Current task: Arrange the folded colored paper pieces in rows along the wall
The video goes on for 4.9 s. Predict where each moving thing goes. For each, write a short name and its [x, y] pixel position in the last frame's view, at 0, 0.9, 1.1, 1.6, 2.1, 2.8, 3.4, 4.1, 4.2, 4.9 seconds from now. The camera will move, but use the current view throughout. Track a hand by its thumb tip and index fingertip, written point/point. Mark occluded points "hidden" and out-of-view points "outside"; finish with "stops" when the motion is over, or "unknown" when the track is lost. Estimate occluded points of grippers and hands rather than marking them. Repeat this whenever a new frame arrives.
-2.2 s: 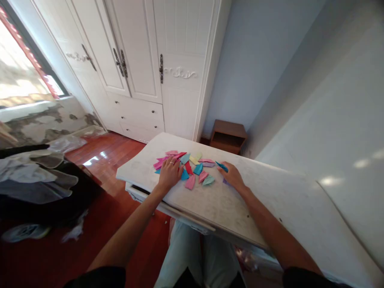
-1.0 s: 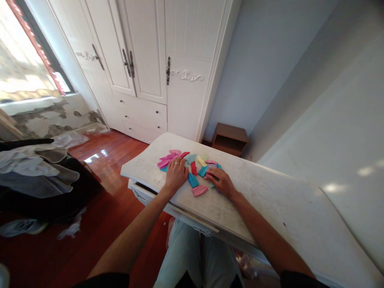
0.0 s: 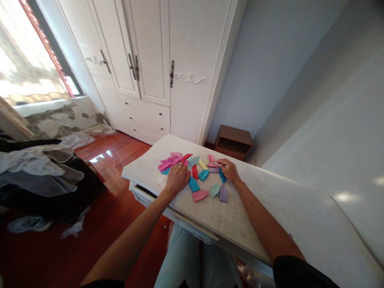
wide blue folded paper: [194, 185] [194, 185] [194, 185] [194, 185] [194, 185] [194, 185] [194, 185] [193, 191] [193, 189] [186, 180]
blue folded paper: [204, 174] [204, 174] [204, 174] [204, 174] [204, 174] [204, 174] [206, 177] [213, 183] stops
wide red folded paper: hidden hidden hidden [190, 180] [190, 180] [190, 181] [179, 179] [167, 178] stops
pale blue folded paper: [215, 190] [215, 190] [215, 190] [215, 190] [215, 190] [215, 190] [215, 190] [220, 193] [221, 195] [220, 199]
mint folded paper: hidden hidden hidden hidden [196, 162] [229, 164] [229, 169] [229, 169] [229, 169] hidden
left hand: [188, 171]/[188, 170] [194, 175]/[191, 163] [192, 173]/[188, 164] [189, 172]/[188, 168] [188, 172]/[187, 169] [190, 174]/[189, 171] [190, 187]/[189, 178] [190, 183]/[191, 174] [198, 190]/[199, 179] [187, 175]/[188, 165]
right hand: [221, 165]/[215, 162] [198, 164]/[195, 160] [199, 160]/[198, 154] [196, 165]/[190, 163] [199, 166]/[195, 159] [228, 164]/[231, 164] [207, 182]/[203, 175] [219, 198]/[215, 187] [221, 202]/[218, 189] [221, 202]/[218, 193]

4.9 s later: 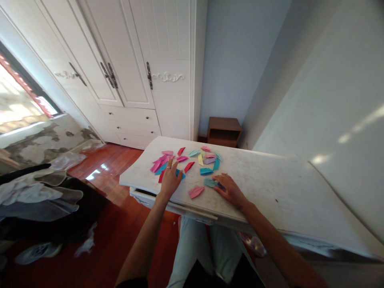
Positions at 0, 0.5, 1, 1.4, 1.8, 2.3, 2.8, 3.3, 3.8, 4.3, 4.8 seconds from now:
light pink folded paper: [196, 192] [196, 191] [192, 186] [191, 187] [192, 186] [191, 185] stops
teal folded paper: [217, 164] [217, 164] [217, 164] [217, 164] [217, 164] [217, 164] [219, 165] [221, 165] [227, 171] stops
pale blue folded paper: [211, 183] [204, 183] [194, 165] [188, 162] stops
left hand: [181, 170]/[180, 161] [196, 198]/[200, 190] [192, 192]/[196, 185] [192, 192]/[191, 181] [192, 192]/[191, 180] [193, 193]/[189, 180] [161, 166]/[161, 160] [163, 165]/[157, 157] [202, 180]/[200, 169] [199, 174]/[196, 166] [192, 171]/[188, 167]
right hand: [215, 187]/[211, 179] [207, 189]/[203, 180] [197, 169]/[195, 161] [193, 160]/[187, 152] [201, 171]/[196, 164] [190, 174]/[186, 168] [212, 164]/[208, 157] [217, 168]/[216, 160] [218, 159]/[212, 156] [219, 162]/[213, 155] [233, 165]/[229, 158]

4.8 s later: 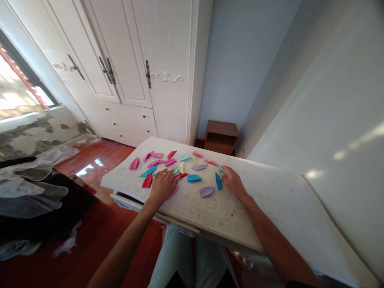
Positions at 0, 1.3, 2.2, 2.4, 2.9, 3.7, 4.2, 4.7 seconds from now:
purple folded paper: [207, 192] [213, 168] stops
left hand: [178, 178]/[175, 173] [202, 200]/[206, 199] [196, 194]/[199, 195] stops
right hand: [223, 174]/[219, 166] [216, 174]/[210, 169] [237, 183]/[236, 177] [239, 193]/[237, 187] [225, 182]/[222, 175] [224, 183]/[222, 176] [229, 183]/[226, 180] [228, 185]/[225, 182]

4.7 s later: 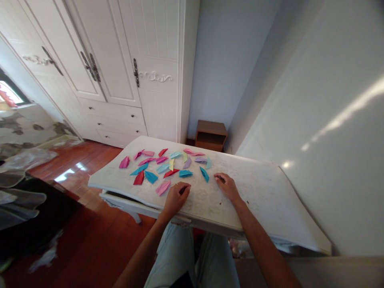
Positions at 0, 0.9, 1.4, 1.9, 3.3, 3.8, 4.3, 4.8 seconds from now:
right hand: [216, 178]/[214, 175] [215, 181]/[211, 177] [215, 182]/[211, 177] [215, 182]/[211, 179] [218, 193]/[214, 189] [226, 195]/[221, 193] [233, 196]/[228, 194] [232, 197]/[228, 195]

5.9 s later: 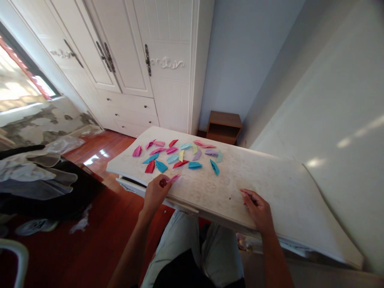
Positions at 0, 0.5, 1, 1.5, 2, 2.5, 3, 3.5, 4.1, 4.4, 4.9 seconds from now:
light pink folded paper: [173, 179] [208, 170] [278, 174] [295, 170] [297, 164] stops
left hand: [173, 181]/[170, 182] [211, 178]/[209, 177] [282, 177]/[272, 182] [298, 174]/[293, 176] [302, 166]/[296, 169] [301, 168]/[294, 168] [287, 187]/[286, 186] [230, 177]/[231, 179] [224, 181]/[227, 183] [224, 180]/[227, 181] [226, 178]/[229, 180]
right hand: [243, 194]/[240, 191] [245, 193]/[240, 190] [266, 202]/[258, 198] [271, 201]/[262, 197] [278, 196]/[267, 195] [277, 197]/[267, 196] [278, 198]/[269, 196] [270, 197]/[265, 195] [222, 153]/[221, 151] [214, 154]/[214, 153] [221, 156]/[219, 153]

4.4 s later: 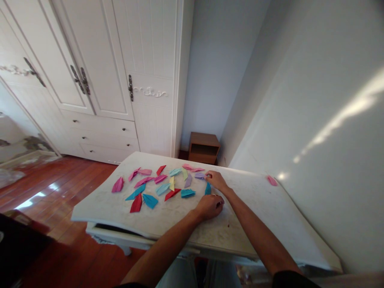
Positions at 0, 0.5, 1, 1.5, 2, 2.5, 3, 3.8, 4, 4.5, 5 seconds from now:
purple folded paper: [200, 176] [207, 177] [228, 183] [224, 187] [227, 188] [227, 188] [227, 188] [262, 180] [261, 178] stops
left hand: [220, 206]/[222, 206] [222, 203]/[224, 204] [225, 196]/[221, 185] [222, 186]/[219, 192] [227, 193]/[222, 200] [227, 191]/[223, 199] [225, 191]/[222, 199] [228, 197]/[225, 204] stops
right hand: [205, 178]/[205, 177] [215, 181]/[212, 178] [236, 185]/[233, 186] [238, 188]/[229, 188] [233, 189]/[229, 192] [231, 190]/[228, 194] [231, 194]/[227, 192] [261, 177]/[261, 180] [262, 176]/[263, 179] [256, 182]/[256, 180] [261, 180]/[259, 180]

